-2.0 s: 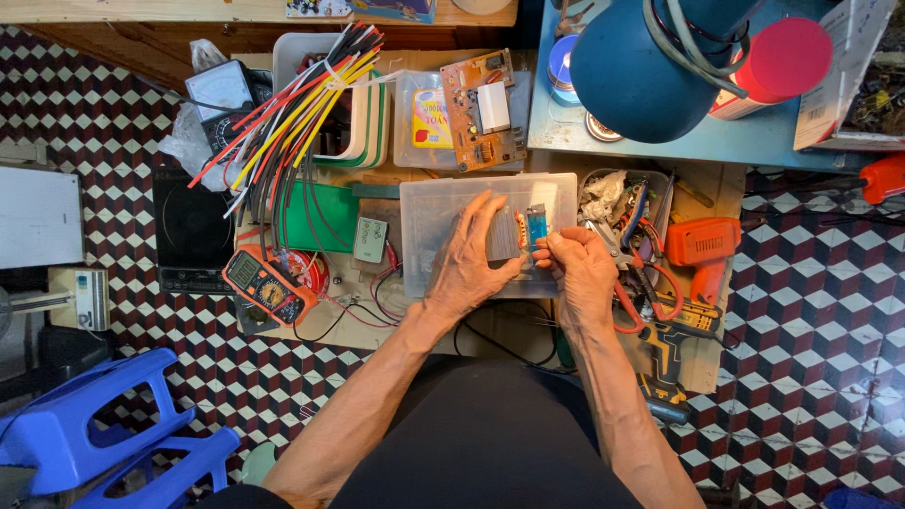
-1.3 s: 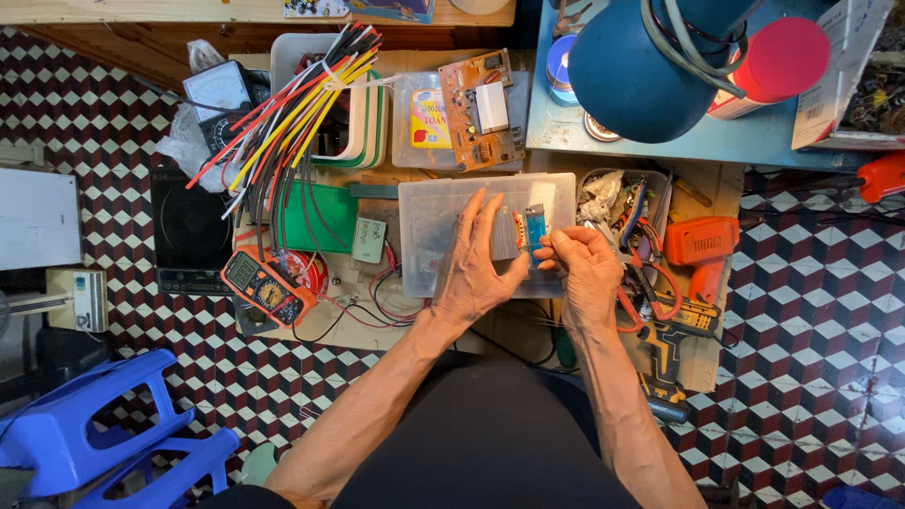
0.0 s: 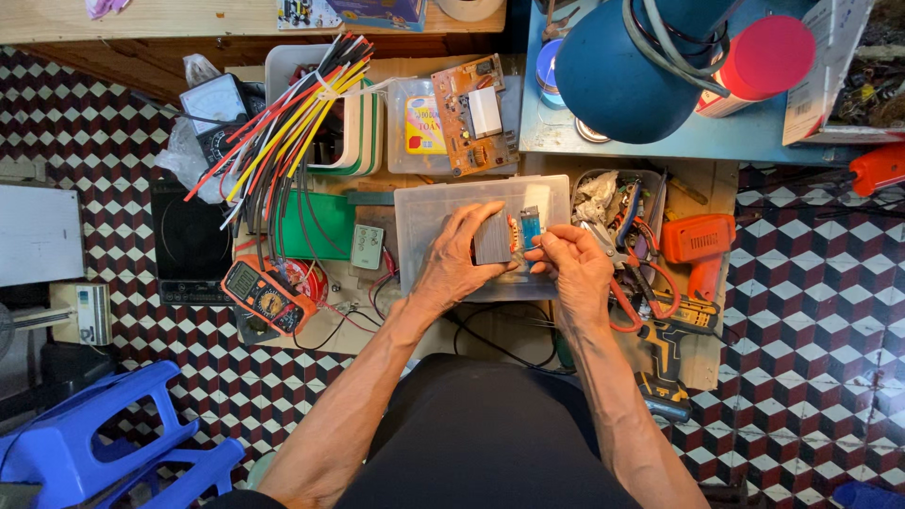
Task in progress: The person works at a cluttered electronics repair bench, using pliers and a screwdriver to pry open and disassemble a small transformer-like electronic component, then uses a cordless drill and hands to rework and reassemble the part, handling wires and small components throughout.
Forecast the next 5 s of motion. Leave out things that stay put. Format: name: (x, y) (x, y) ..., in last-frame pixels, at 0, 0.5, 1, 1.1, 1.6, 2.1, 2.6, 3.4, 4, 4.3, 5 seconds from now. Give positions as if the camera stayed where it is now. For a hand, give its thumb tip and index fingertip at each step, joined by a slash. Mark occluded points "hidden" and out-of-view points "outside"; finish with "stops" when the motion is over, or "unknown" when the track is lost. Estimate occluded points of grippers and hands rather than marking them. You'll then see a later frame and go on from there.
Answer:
left hand: (510, 269)/(500, 203) (516, 253)/(495, 192) (514, 238)/(496, 199) (515, 238)/(496, 199) (519, 238)/(496, 199) (527, 242)/(495, 201) (531, 241)/(494, 201) (493, 206)/(478, 193) (514, 195)/(515, 183) (510, 185)/(507, 175) (471, 175)/(470, 159)
right hand: (549, 237)/(548, 230) (547, 231)/(546, 221) (534, 232)/(530, 223) (533, 230)/(532, 218) (534, 228)/(535, 217) (542, 232)/(539, 229) (548, 233)/(548, 221) (530, 208)/(540, 189) (529, 192)/(544, 173) (522, 187)/(533, 168) (510, 188)/(507, 185)

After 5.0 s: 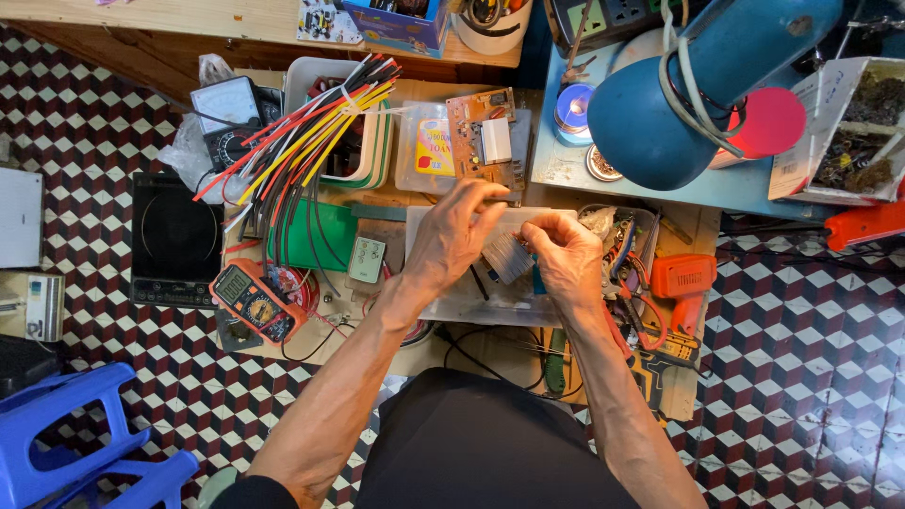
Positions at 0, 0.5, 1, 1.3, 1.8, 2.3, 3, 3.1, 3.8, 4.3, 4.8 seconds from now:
left hand: (495, 211)/(495, 195) (465, 277)/(461, 259) (473, 268)/(465, 258) (473, 268)/(466, 260) (473, 269)/(467, 260) (487, 239)/(473, 216) (519, 250)/(512, 228) (524, 251)/(517, 230) (528, 244)/(520, 236) (526, 239)/(517, 230) (525, 239)/(518, 228)
right hand: (527, 225)/(524, 222) (529, 225)/(528, 224) (533, 225)/(532, 225) (535, 224)/(535, 224) (542, 221)/(540, 224) (544, 219)/(540, 224) (541, 224)/(538, 223) (539, 225)/(537, 224) (537, 226)/(538, 224) (543, 235)/(545, 213) (535, 236)/(533, 217)

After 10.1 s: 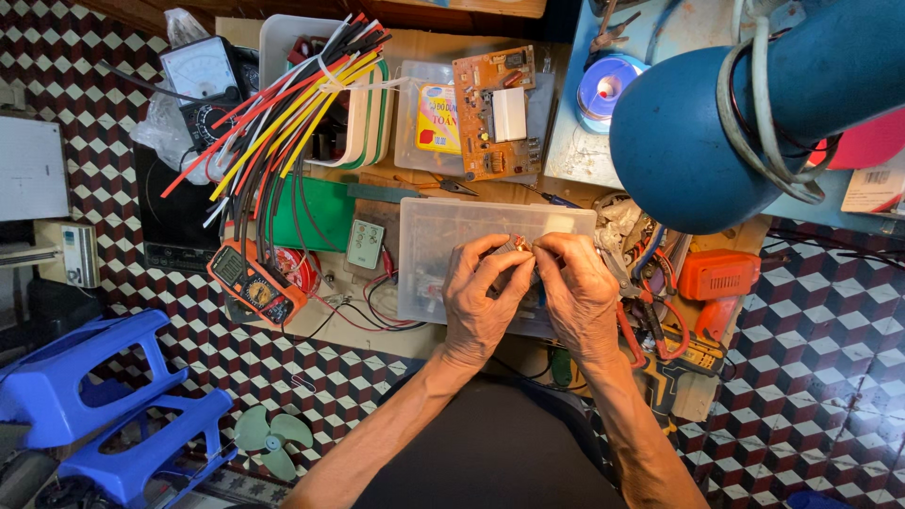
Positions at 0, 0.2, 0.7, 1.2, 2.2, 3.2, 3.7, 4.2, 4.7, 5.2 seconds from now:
left hand: (530, 264)/(521, 252) (530, 264)/(521, 252) (529, 265)/(520, 253) (529, 266)/(519, 254) (528, 259)/(519, 247) (503, 224)/(505, 213) (512, 229)/(509, 228) (511, 237)/(498, 236) (521, 234)/(513, 213) (511, 226)/(502, 232)

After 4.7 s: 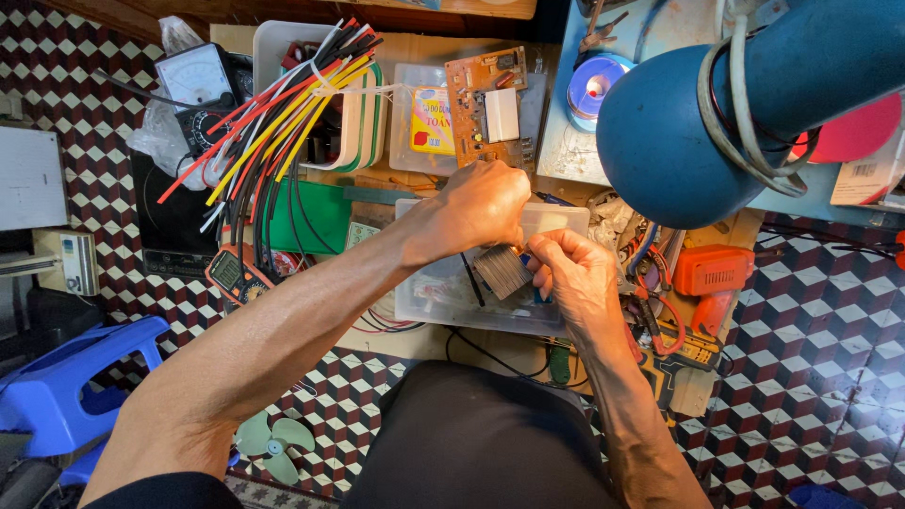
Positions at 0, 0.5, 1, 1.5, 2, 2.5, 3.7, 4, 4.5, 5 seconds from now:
left hand: (515, 234)/(507, 213) (505, 226)/(497, 232) (510, 238)/(491, 237) (506, 234)/(503, 226) (505, 231)/(494, 225) (499, 230)/(484, 238) (490, 221)/(488, 221) (500, 207)/(499, 207) (495, 208)/(492, 205) (513, 229)/(505, 226)

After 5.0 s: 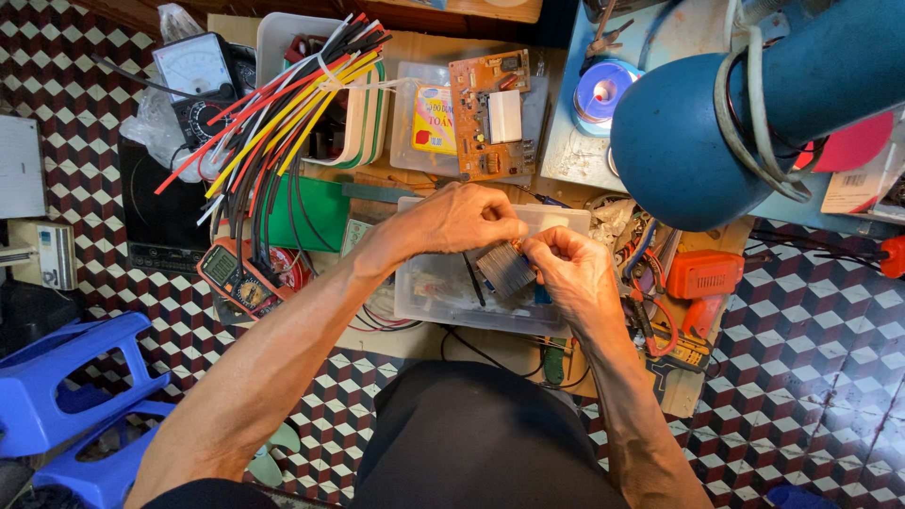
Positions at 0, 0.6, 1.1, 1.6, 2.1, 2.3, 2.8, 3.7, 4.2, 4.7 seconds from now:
left hand: (515, 229)/(507, 226) (506, 224)/(497, 221) (513, 204)/(503, 202) (547, 213)/(529, 204) (461, 209)/(465, 192) (452, 275)/(447, 241) (463, 285)/(456, 243) (463, 281)/(438, 229) (466, 290)/(442, 263) (450, 287)/(439, 280)
right hand: (526, 241)/(524, 253) (525, 241)/(523, 253) (527, 244)/(524, 254) (523, 242)/(521, 239) (524, 231)/(523, 228) (522, 229)/(523, 228) (518, 229)/(523, 229) (520, 233)/(526, 236) (526, 235)/(530, 237) (553, 239)/(559, 229)

